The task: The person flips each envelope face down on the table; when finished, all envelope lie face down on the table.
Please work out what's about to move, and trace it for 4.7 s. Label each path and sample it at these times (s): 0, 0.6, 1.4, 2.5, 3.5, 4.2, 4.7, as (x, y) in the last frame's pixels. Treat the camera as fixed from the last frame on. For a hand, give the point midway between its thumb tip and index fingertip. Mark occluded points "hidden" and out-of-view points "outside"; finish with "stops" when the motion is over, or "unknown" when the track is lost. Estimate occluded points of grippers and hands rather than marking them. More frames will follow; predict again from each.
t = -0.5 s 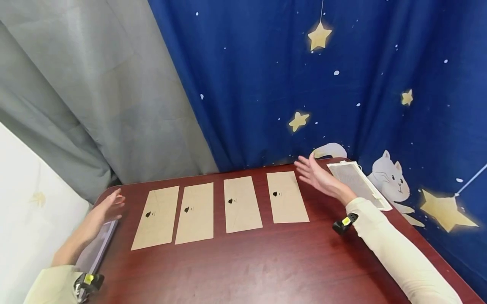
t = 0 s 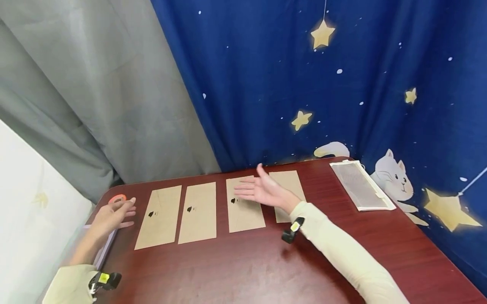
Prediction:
brown paper envelope: (160, 216) (160, 216) (160, 216) (159, 208) (157, 204) (154, 205) (155, 201)
left hand: (127, 201) (129, 206) (137, 209) (138, 210) (135, 201) (134, 199) (137, 194)
right hand: (246, 172) (195, 186) (180, 191) (170, 201) (171, 202) (138, 208) (140, 210)

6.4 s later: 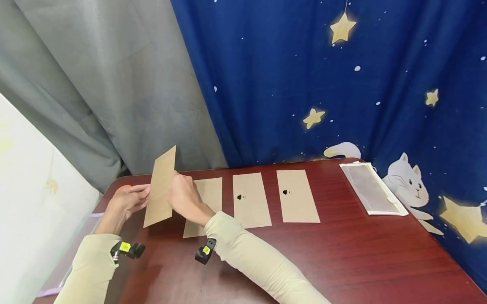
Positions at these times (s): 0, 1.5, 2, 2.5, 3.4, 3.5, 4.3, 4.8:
brown paper envelope: (161, 187) (163, 209) (163, 211) (164, 212) stops
left hand: (147, 189) (142, 205) (142, 206) (142, 208) (180, 197) stops
right hand: (166, 183) (177, 208) (171, 209) (171, 209) (219, 191) (220, 192) (219, 190) (216, 191)

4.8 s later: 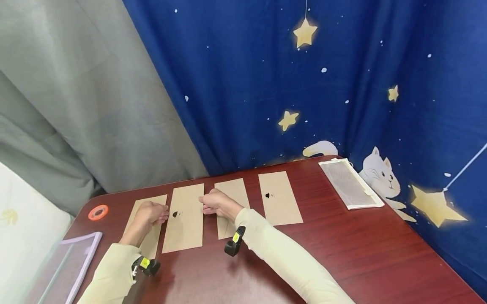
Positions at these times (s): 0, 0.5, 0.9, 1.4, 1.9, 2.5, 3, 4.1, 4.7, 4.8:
brown paper envelope: (184, 217) (187, 211) (189, 207) (191, 207) (185, 203) (182, 202) (181, 195) (180, 195) (184, 195) (185, 195)
left hand: (160, 210) (163, 209) (165, 204) (167, 202) (163, 199) (163, 192) (164, 190) (175, 202) (170, 203) (169, 202)
right hand: (196, 201) (199, 201) (201, 199) (201, 200) (198, 196) (166, 211) (168, 208) (182, 199) (186, 185) (187, 186)

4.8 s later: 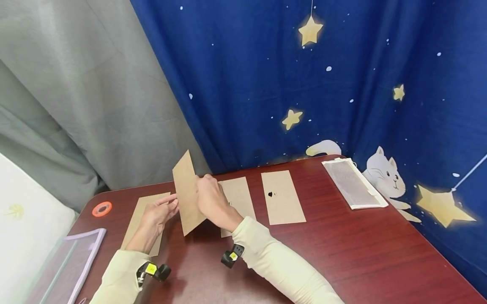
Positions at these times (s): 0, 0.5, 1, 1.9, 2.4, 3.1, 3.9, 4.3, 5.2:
brown paper envelope: (189, 193) (191, 198) (191, 211) (189, 217) stops
left hand: (173, 200) (168, 199) (168, 211) (168, 216) (168, 216) (201, 204) (208, 203) (208, 202) (215, 200)
right hand: (191, 184) (205, 195) (210, 206) (204, 212) (199, 213) (234, 186) (254, 184) (250, 189) (247, 193)

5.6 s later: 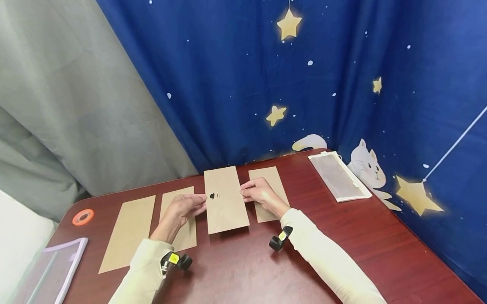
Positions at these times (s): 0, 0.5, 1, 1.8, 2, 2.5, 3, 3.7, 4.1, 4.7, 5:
brown paper envelope: (225, 199) (225, 198) (221, 192) (217, 181) (220, 176) (217, 179) (221, 177) (226, 191) (226, 199) (225, 206) (224, 207)
left hand: (203, 199) (202, 194) (202, 188) (205, 178) (202, 178) (208, 184) (207, 186) (205, 194) (204, 201) (203, 208) (202, 209)
right hand: (235, 192) (235, 193) (222, 193) (217, 190) (219, 183) (219, 181) (227, 169) (235, 184) (235, 193) (234, 200) (235, 204)

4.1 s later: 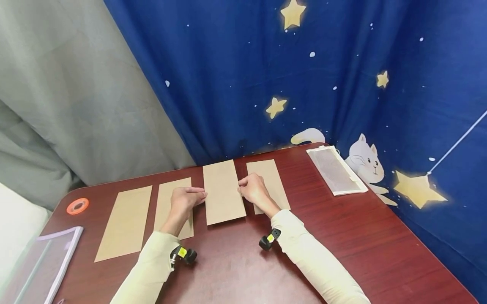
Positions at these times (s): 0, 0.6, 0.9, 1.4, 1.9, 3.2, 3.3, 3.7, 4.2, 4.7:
brown paper envelope: (268, 186) (268, 186) (268, 186) (268, 186) (268, 186) (266, 187) (266, 186) (263, 183) (261, 177) (259, 179)
left hand: (201, 193) (200, 200) (199, 201) (200, 198) (221, 187) (241, 183) (242, 185) (239, 184) (239, 176) (240, 176)
right hand: (233, 186) (231, 192) (232, 197) (232, 193) (260, 166) (276, 176) (275, 178) (272, 176) (271, 173) (270, 171)

